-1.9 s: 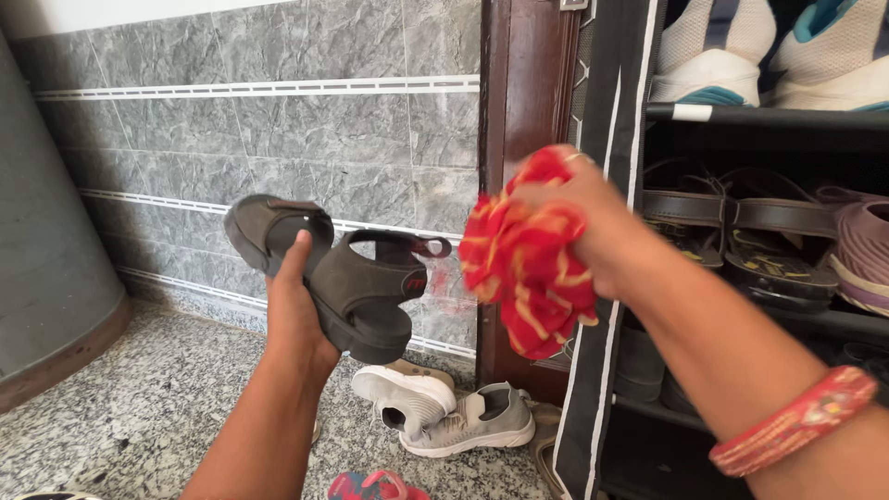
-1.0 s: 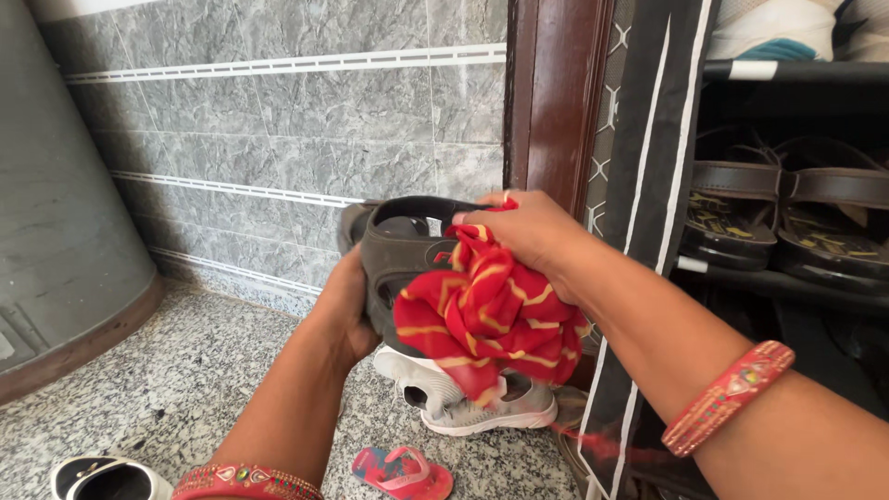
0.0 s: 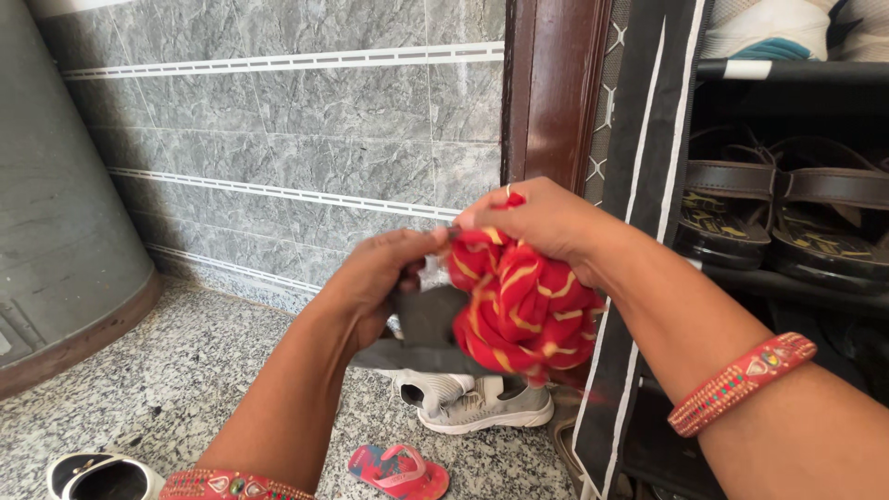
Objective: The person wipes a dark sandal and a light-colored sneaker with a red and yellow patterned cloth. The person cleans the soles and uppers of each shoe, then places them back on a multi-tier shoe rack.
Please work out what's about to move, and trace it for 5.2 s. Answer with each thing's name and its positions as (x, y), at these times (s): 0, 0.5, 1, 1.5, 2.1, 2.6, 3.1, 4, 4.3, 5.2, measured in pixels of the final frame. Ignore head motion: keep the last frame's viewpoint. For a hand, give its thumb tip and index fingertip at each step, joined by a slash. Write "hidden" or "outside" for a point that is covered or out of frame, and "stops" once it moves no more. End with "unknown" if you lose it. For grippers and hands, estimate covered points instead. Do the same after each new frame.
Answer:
dark grey strap sandal: (424, 326) (443, 363) (427, 386) (435, 361) (462, 429) (391, 395) (358, 376) (376, 378) (384, 368) (435, 363)
red and yellow patterned cloth: (525, 306) (533, 320) (524, 333) (533, 280) (557, 337) (519, 425) (449, 459) (497, 311) (489, 389) (528, 376)
left hand: (445, 232)/(435, 253) (440, 270)/(441, 281) (457, 267)/(457, 274) (449, 233)/(440, 261) (391, 215)/(403, 223) (306, 168)/(320, 174) (262, 176)/(272, 181) (390, 269)/(411, 281) (394, 265)/(393, 276) (449, 226)/(439, 224)
right hand: (467, 222)/(455, 231) (459, 273)/(449, 249) (467, 261)/(467, 253) (540, 186)/(533, 191) (486, 267)/(485, 262) (436, 391)/(418, 355) (340, 419)/(348, 391) (419, 328)/(397, 324) (409, 331)/(403, 335) (467, 249)/(464, 274)

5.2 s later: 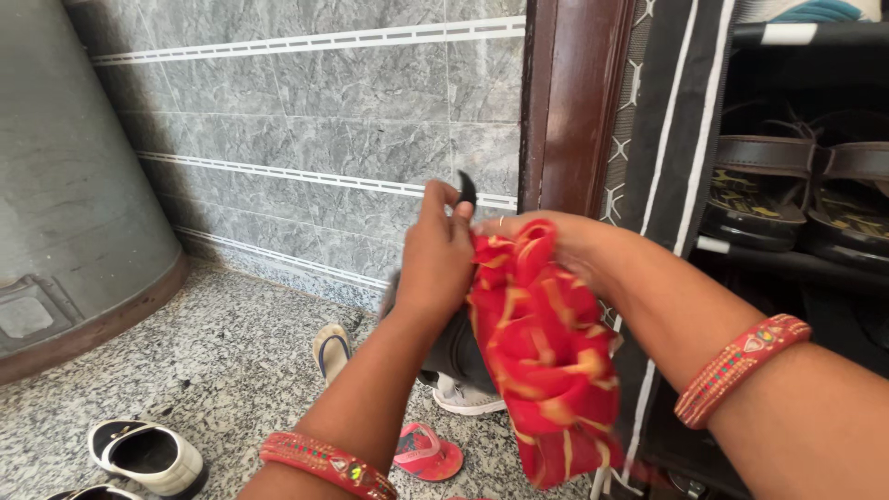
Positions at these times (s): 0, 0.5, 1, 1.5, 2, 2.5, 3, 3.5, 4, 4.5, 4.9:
dark grey strap sandal: (451, 340) (464, 354) (441, 346) (411, 269) (436, 269) (437, 281) (417, 262) (418, 263) (426, 260) (424, 280) (428, 269)
red and yellow patterned cloth: (545, 354) (582, 340) (516, 343) (484, 327) (509, 313) (504, 326) (508, 334) (513, 334) (522, 321) (531, 328) (544, 322)
left hand: (465, 204)/(455, 202) (494, 190)/(482, 185) (450, 224)/(449, 238) (432, 209)/(443, 233) (455, 212)/(467, 224) (427, 195)/(456, 212) (448, 221)/(449, 236) (451, 225)/(452, 246) (452, 217)/(468, 217) (450, 235)/(462, 238) (461, 227)/(472, 228)
right hand: (484, 227)/(481, 253) (491, 246)/(482, 269) (469, 232)/(466, 254) (432, 231)/(454, 220) (471, 207)/(461, 225) (472, 221)/(460, 230) (451, 253)/(460, 248) (453, 254)/(467, 234) (462, 244)/(480, 223) (468, 256)/(479, 243) (477, 250)/(483, 239)

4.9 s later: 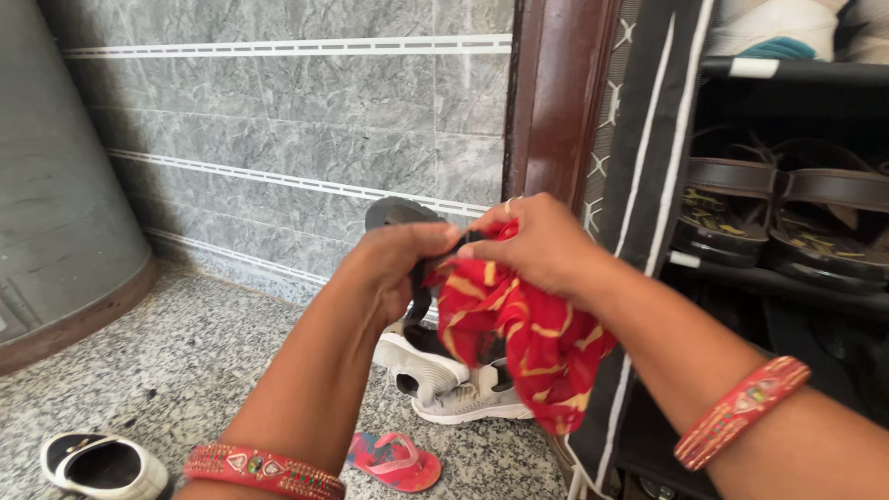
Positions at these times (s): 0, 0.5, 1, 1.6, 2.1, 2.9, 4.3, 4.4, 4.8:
dark grey strap sandal: (414, 275) (434, 320) (426, 326) (395, 308) (384, 249) (373, 238) (368, 298) (371, 295) (370, 283)
red and yellow patterned cloth: (525, 331) (523, 332) (555, 291) (556, 289) (498, 332) (457, 363) (495, 355) stops
left hand: (448, 235)/(458, 237) (466, 244)/(486, 245) (457, 219)/(492, 240) (452, 204)/(480, 211) (397, 216)/(415, 215) (395, 222)/(403, 247) (353, 212)/(379, 203) (353, 203)/(368, 196) (357, 190)/(367, 191)
right hand: (463, 258)/(469, 247) (485, 229)/(484, 235) (478, 213)/(481, 211) (480, 172)/(480, 177) (439, 183)/(464, 218) (415, 213)/(424, 240) (454, 244)/(456, 257) (450, 249)/(454, 261) (423, 246)/(421, 220)

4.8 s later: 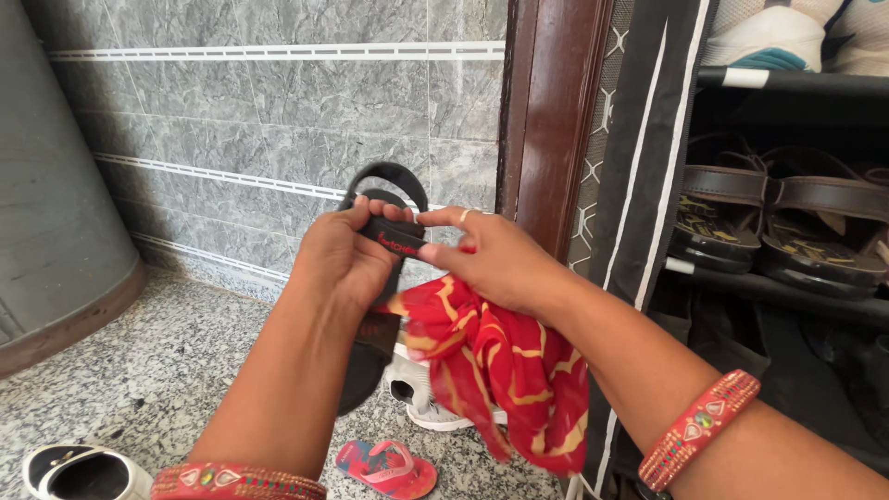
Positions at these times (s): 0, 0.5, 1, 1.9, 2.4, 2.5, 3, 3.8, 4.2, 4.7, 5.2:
dark grey strap sandal: (375, 292) (390, 292) (377, 224) (339, 222) (362, 247) (410, 256) (431, 236) (460, 293) (462, 278) (371, 225) (463, 247)
red and yellow patterned cloth: (503, 368) (476, 361) (536, 386) (450, 363) (592, 137) (586, 112) (399, 247) (524, 205) (508, 233) (514, 199) (502, 242)
left hand: (361, 199)/(372, 200) (355, 214)/(393, 218) (481, 244)/(441, 276) (261, 193)/(362, 205) (283, 204)/(383, 223) (338, 199)/(430, 230) (421, 242)/(449, 247) (430, 192)/(494, 247) (427, 194)/(490, 231) (292, 175)/(374, 187) (423, 195)/(465, 219)
right hand: (428, 255)/(426, 229) (421, 263)/(447, 259) (433, 289)/(434, 235) (407, 233)/(406, 259) (703, 16)/(663, 11) (689, 33)/(651, 20) (427, 286)/(392, 248) (496, 154)/(470, 108) (491, 175)/(509, 114) (533, 178)/(513, 121) (465, 210)/(475, 158)

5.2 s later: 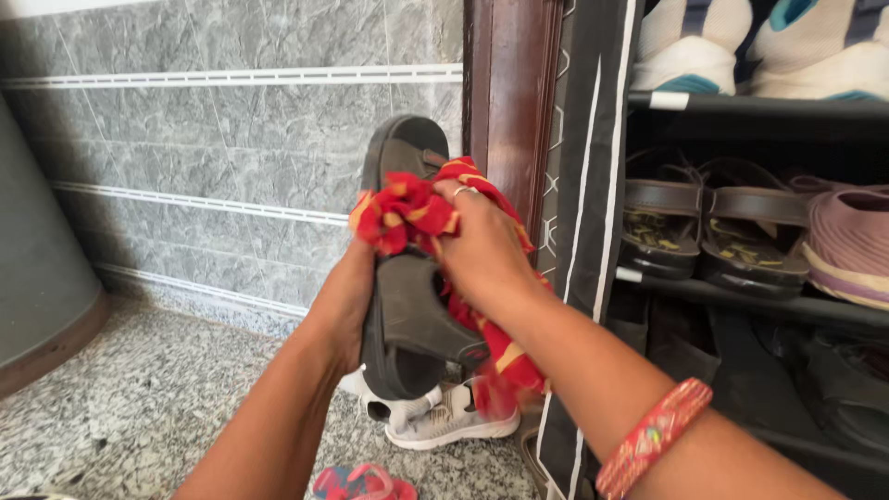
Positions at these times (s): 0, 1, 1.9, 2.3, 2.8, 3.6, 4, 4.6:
dark grey strap sandal: (414, 264) (338, 241) (374, 245) (355, 257) (317, 239) (369, 247) (384, 257) (532, 260)
red and yellow patterned cloth: (451, 257) (532, 349) (489, 314) (512, 359) (447, 284) (467, 251) (501, 248) (606, 142)
left hand: (370, 214)/(416, 236) (275, 200)/(357, 206) (320, 194)/(402, 215) (296, 200)/(371, 222) (285, 238)/(343, 213) (298, 241)/(370, 209) (367, 240)/(340, 224) (505, 189)/(475, 153)
right hand: (413, 228)/(421, 176) (405, 312)/(383, 277) (416, 294)/(378, 269) (493, 292)/(473, 285) (401, 272)/(406, 226) (477, 186)/(473, 185) (485, 189)/(474, 183) (607, 65)/(604, 53)

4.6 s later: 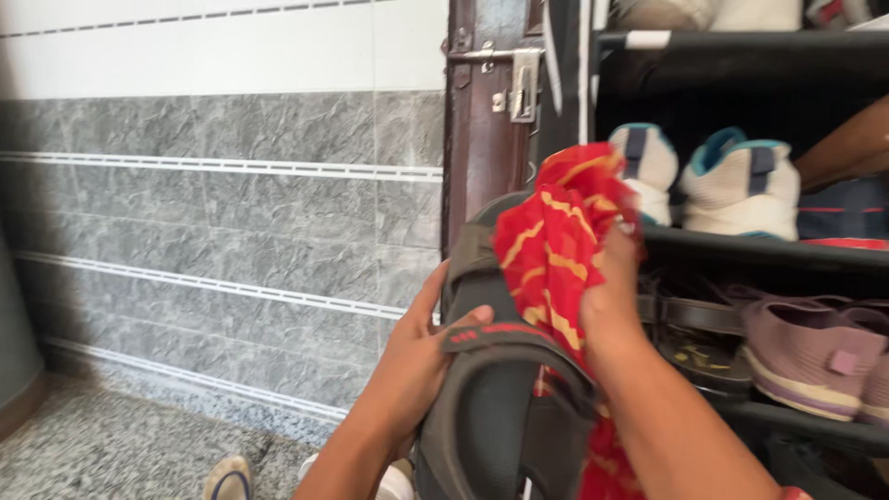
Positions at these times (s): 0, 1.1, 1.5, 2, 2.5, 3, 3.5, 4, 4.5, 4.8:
dark grey strap sandal: (500, 368) outside hidden outside outside outside outside outside outside outside
red and yellow patterned cloth: (563, 264) hidden hidden hidden outside outside outside outside outside outside
left hand: (478, 308)/(454, 268) outside outside outside outside/(787, 469) outside outside outside/(736, 486) outside/(775, 492) outside/(758, 462)

